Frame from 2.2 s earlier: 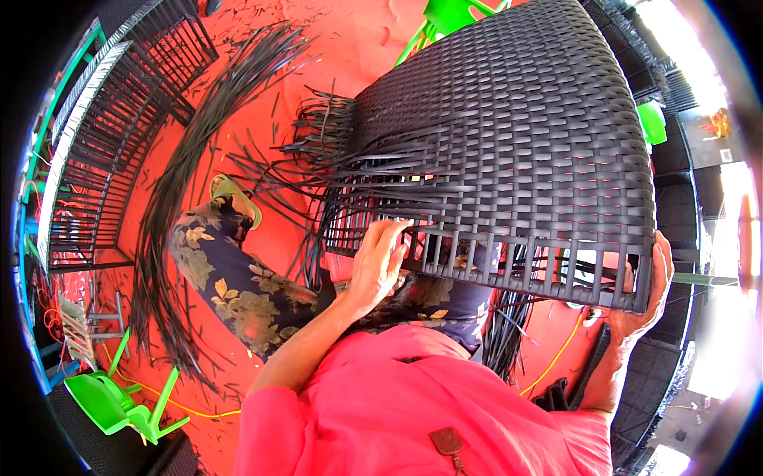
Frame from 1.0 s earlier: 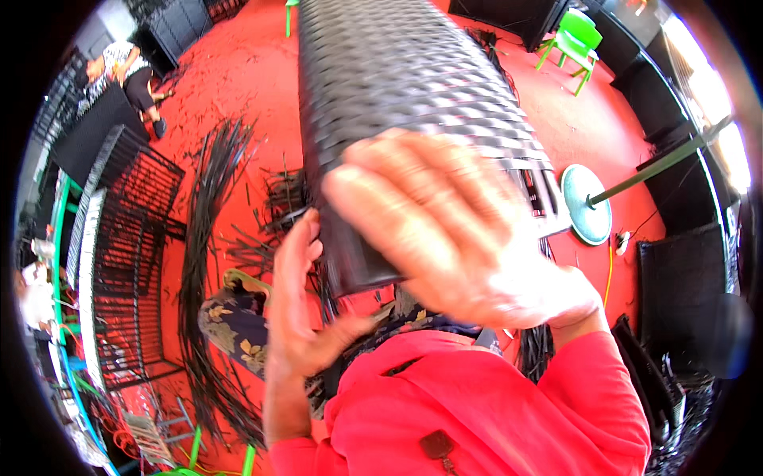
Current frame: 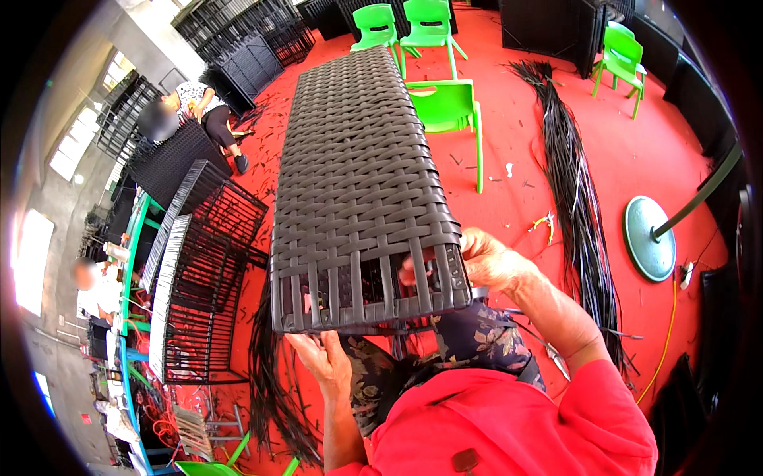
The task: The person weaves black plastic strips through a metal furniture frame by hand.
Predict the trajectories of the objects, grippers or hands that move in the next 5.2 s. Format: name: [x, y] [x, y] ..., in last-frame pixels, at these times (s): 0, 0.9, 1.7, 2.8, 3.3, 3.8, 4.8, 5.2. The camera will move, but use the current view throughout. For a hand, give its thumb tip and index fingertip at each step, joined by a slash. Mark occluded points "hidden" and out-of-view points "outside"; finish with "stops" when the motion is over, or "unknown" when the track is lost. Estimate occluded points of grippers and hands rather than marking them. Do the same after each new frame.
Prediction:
black plastic strip: [477, 292] [484, 224] [424, 181] [459, 223] [518, 1] [509, 56] [546, 215] [576, 270]
left hand: [326, 326]/[281, 304] [258, 349]/[246, 324] [353, 191]/[360, 236] [367, 209]/[371, 205] [348, 30]/[365, 59] [504, 79]/[473, 133] [361, 91]/[357, 130] [436, 65]/[391, 16]
right hand: [439, 271]/[418, 260] [486, 194]/[502, 231] [498, 202]/[496, 203] [641, 187]/[641, 181] [609, 153]/[610, 137] [567, 63]/[510, 52] [660, 281]/[660, 276] [704, 206]/[702, 199]

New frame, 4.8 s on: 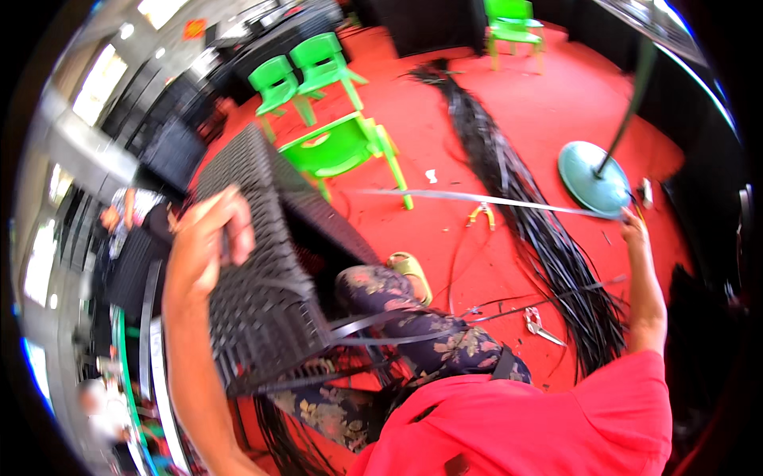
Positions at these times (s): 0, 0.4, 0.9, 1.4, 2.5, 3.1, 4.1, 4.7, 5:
black woven furniture frame: [268, 256] [268, 256] [268, 256] [268, 256] [239, 251] [238, 256] [221, 266] [228, 254] [233, 254]
black plastic strip: [489, 200] [529, 244] [292, 234] [295, 275] [334, 299] [333, 299] [259, 325] [354, 291] [282, 314]
left hand: [226, 187]/[238, 219] [250, 155]/[217, 120] [196, 259]/[225, 247] [248, 282]/[275, 270] [299, 329]/[290, 309] [299, 329]/[290, 307] [225, 342]/[219, 337] [278, 337]/[280, 322] [287, 335]/[288, 319]
right hand: [626, 215]/[625, 210] [639, 125]/[635, 118] [379, 197]/[382, 203] [318, 265]/[321, 270] [354, 289]/[370, 305] [351, 287]/[366, 302] [266, 313]/[263, 304] [275, 312]/[269, 295] [287, 320]/[280, 301]

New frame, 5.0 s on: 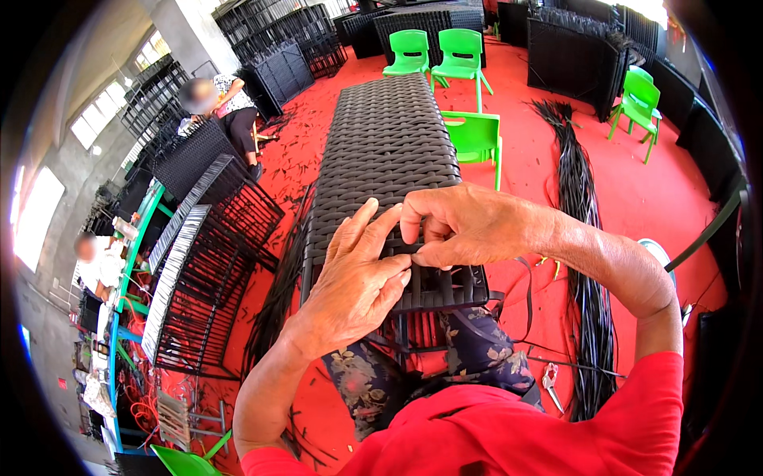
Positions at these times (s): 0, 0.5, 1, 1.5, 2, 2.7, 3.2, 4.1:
black woven furniture frame: [387, 173] [376, 179] [371, 180] [379, 180] [376, 185] [371, 183] [358, 189] [351, 164]
black plastic strip: [411, 252] [412, 260] [355, 256] [370, 262] [376, 267] [370, 266] [369, 267] [327, 263]
left hand: [399, 276]/[405, 261] [393, 269]/[389, 260] [339, 257]/[337, 252] [352, 275]/[355, 262] [357, 273]/[360, 262] [352, 281]/[352, 269] [345, 280]/[342, 272] [312, 287]/[310, 271]
right hand: [429, 258]/[422, 238] [425, 255]/[426, 240] [372, 255]/[389, 268] [392, 263]/[410, 268] [392, 265]/[404, 261] [391, 268]/[392, 257] [393, 274]/[380, 248] [338, 247]/[336, 229]

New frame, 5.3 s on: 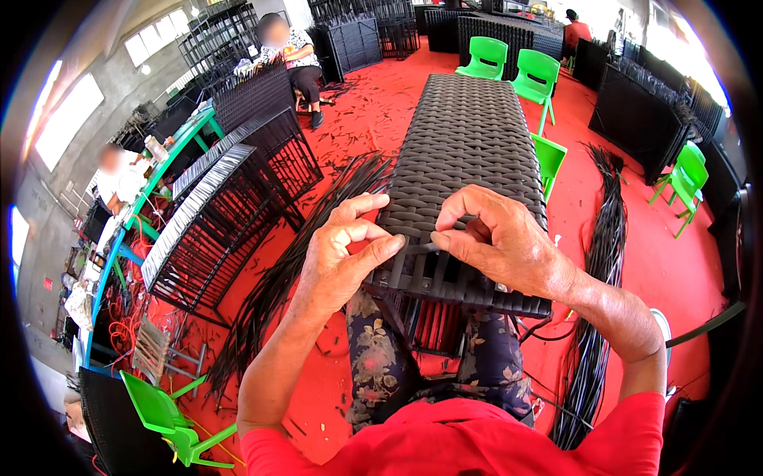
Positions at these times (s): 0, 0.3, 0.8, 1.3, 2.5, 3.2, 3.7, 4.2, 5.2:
black woven furniture frame: [465, 173] [477, 182] [530, 194] [535, 197] [528, 198] [532, 200] [535, 204] [540, 207] [538, 211]
black plastic strip: [418, 248] [380, 245] [481, 274] [536, 278] [552, 271] [561, 273] [567, 273] [569, 276] [558, 281]
left hand: [386, 240]/[389, 239] [322, 220]/[337, 227] [442, 270]/[452, 280] [497, 281]/[498, 290] [542, 292]/[545, 273] [548, 287]/[552, 281] [555, 289]/[557, 286] [560, 292]/[562, 284] [531, 289]/[533, 283]
right hand: [448, 243]/[456, 229] [466, 278]/[464, 262] [565, 287]/[562, 282] [571, 266]/[563, 257] [576, 257]/[595, 270] [583, 259]/[607, 267] [583, 259]/[609, 272] [584, 276]/[603, 283] [595, 272]/[597, 256]

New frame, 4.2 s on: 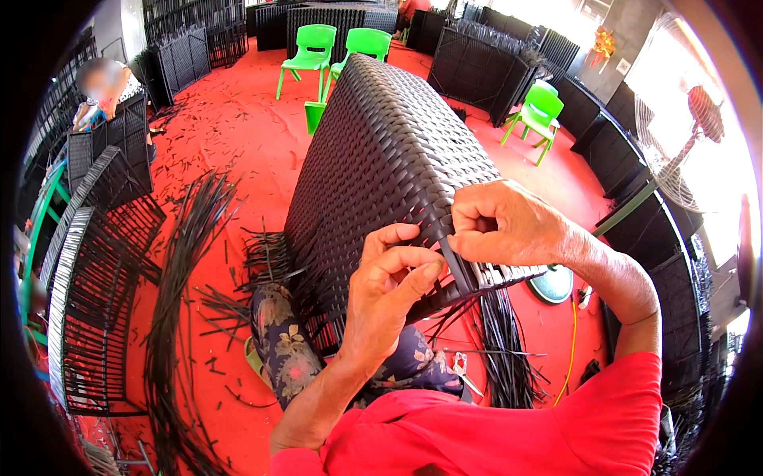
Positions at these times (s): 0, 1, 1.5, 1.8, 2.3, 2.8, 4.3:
black woven furniture frame: [384, 184] [383, 189] [378, 190] [375, 192] [368, 196] [368, 201] [371, 213]
black plastic strip: [441, 250] [430, 257] [451, 251] [443, 267] [388, 271] [433, 262] [387, 302]
left hand: [437, 270]/[436, 260] [402, 275]/[402, 270] [430, 273]/[425, 250] [406, 297]/[406, 289] [370, 289]/[364, 275] [432, 293]/[429, 276] [367, 304]/[375, 305]
right hand: [460, 245]/[485, 244] [471, 236]/[468, 217] [485, 243]/[483, 228] [489, 251]/[491, 226] [415, 269]/[408, 251] [456, 261]/[466, 250] [408, 300]/[403, 288]

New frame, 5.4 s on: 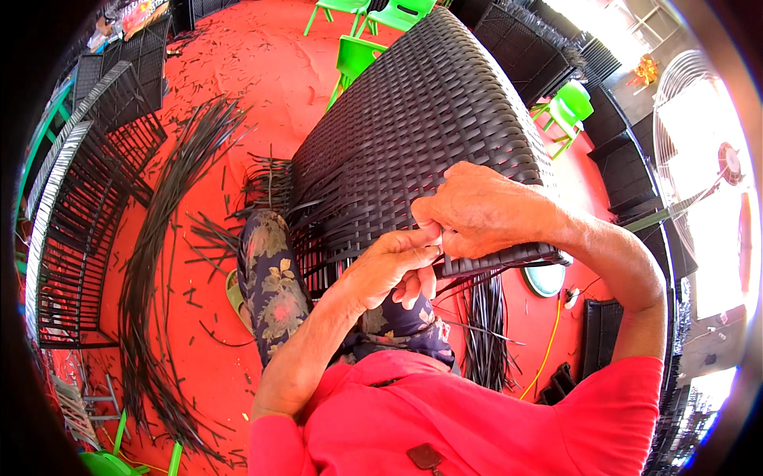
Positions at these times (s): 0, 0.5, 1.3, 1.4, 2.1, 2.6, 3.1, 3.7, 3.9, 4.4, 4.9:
black woven furniture frame: [417, 149] [412, 152] [408, 157] [405, 158] [402, 160] [397, 169] [396, 168] [402, 170] [400, 170] [398, 169] [404, 171]
black plastic strip: [439, 242] [427, 239] [404, 250] [409, 241] [399, 251] [375, 264] [390, 253] [386, 256] [366, 255] [342, 251] [371, 259]
left hand: [439, 242]/[442, 260] [415, 239]/[409, 249] [386, 254]/[403, 257] [397, 256]/[414, 258] [384, 252]/[382, 264] [355, 259]/[362, 268] [389, 262]/[403, 259] [378, 264]/[378, 270] [350, 257]/[350, 261] [330, 247]/[341, 256] [370, 268]/[378, 265]
right hand: [447, 237]/[444, 224] [444, 240]/[445, 223] [413, 255]/[418, 245] [418, 259]/[421, 239] [429, 245]/[422, 233] [388, 253]/[403, 257] [406, 257]/[416, 246] [404, 251]/[408, 243] [405, 251]/[407, 246] [359, 253]/[367, 258] [382, 262]/[392, 261]

